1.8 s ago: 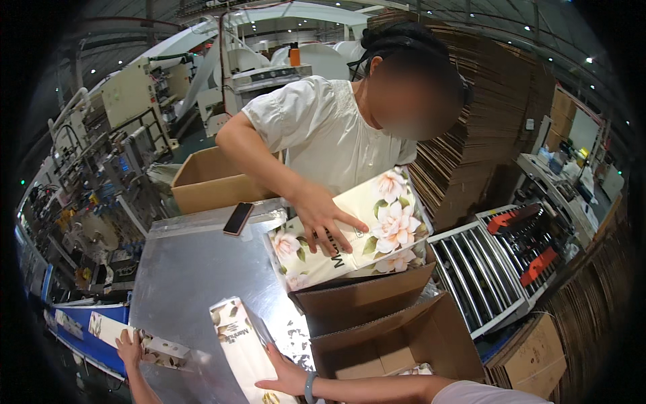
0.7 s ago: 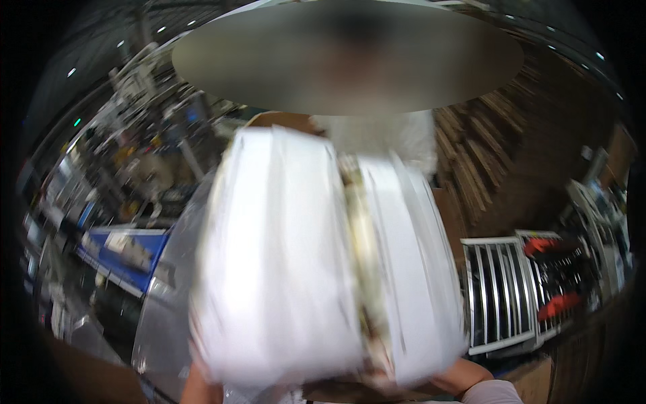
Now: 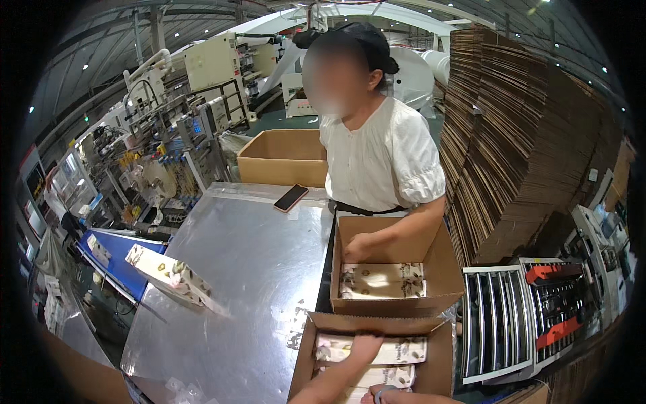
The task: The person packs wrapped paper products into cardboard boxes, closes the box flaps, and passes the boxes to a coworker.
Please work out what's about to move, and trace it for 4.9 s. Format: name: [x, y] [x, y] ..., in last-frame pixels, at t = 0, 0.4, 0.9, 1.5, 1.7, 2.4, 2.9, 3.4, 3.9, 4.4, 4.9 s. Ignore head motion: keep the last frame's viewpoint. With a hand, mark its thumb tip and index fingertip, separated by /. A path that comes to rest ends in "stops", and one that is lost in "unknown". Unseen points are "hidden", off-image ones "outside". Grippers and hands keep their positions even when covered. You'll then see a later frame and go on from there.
cream floral wrapped tissue pack: [365, 377] [362, 371] [351, 372] [351, 372] [351, 372] hidden hidden hidden hidden hidden hidden
cream floral wrapped tissue pack: [170, 275] [170, 275] [170, 275] [185, 294] [231, 328] [256, 324] [260, 333] [431, 329] [365, 390] [363, 402] [359, 403]
cream floral wrapped tissue pack: [99, 249] [99, 249] [99, 249] [99, 249] [99, 249] [175, 295] [174, 309] [235, 347] [423, 373] [395, 379] [384, 384]
left hand: [378, 349]/[379, 344] [373, 372]/[375, 358] [212, 304]/[199, 285] [188, 286]/[181, 281] [242, 362]/[240, 342] [207, 309]/[203, 304] [212, 323]/[222, 323] [246, 400]/[237, 338] [384, 362]/[389, 341] [366, 395]/[367, 366] [362, 396]/[365, 364]
right hand: [362, 387]/[360, 389] [368, 391]/[374, 390] [414, 358]/[408, 348] [361, 362]/[361, 339] [270, 348]/[275, 314] [249, 336]/[260, 317] [249, 343]/[255, 317] outside/[322, 380] [366, 393]/[356, 390] [362, 374]/[363, 358] [369, 398]/[366, 359]

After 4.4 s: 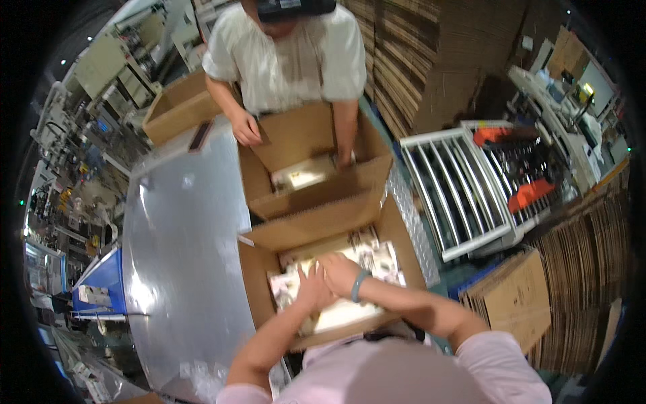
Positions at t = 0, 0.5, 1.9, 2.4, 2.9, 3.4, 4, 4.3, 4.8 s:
cream floral wrapped tissue pack: [336, 276] [328, 285] [326, 285] [312, 290] [318, 285] [323, 281] [323, 281] [324, 281] [313, 287]
left hand: [344, 300]/[332, 268] [341, 302]/[328, 267] [339, 295]/[332, 268] [336, 293]/[332, 267] stops
right hand: [326, 278]/[321, 261] [348, 303]/[327, 261] [345, 296]/[331, 261] unknown

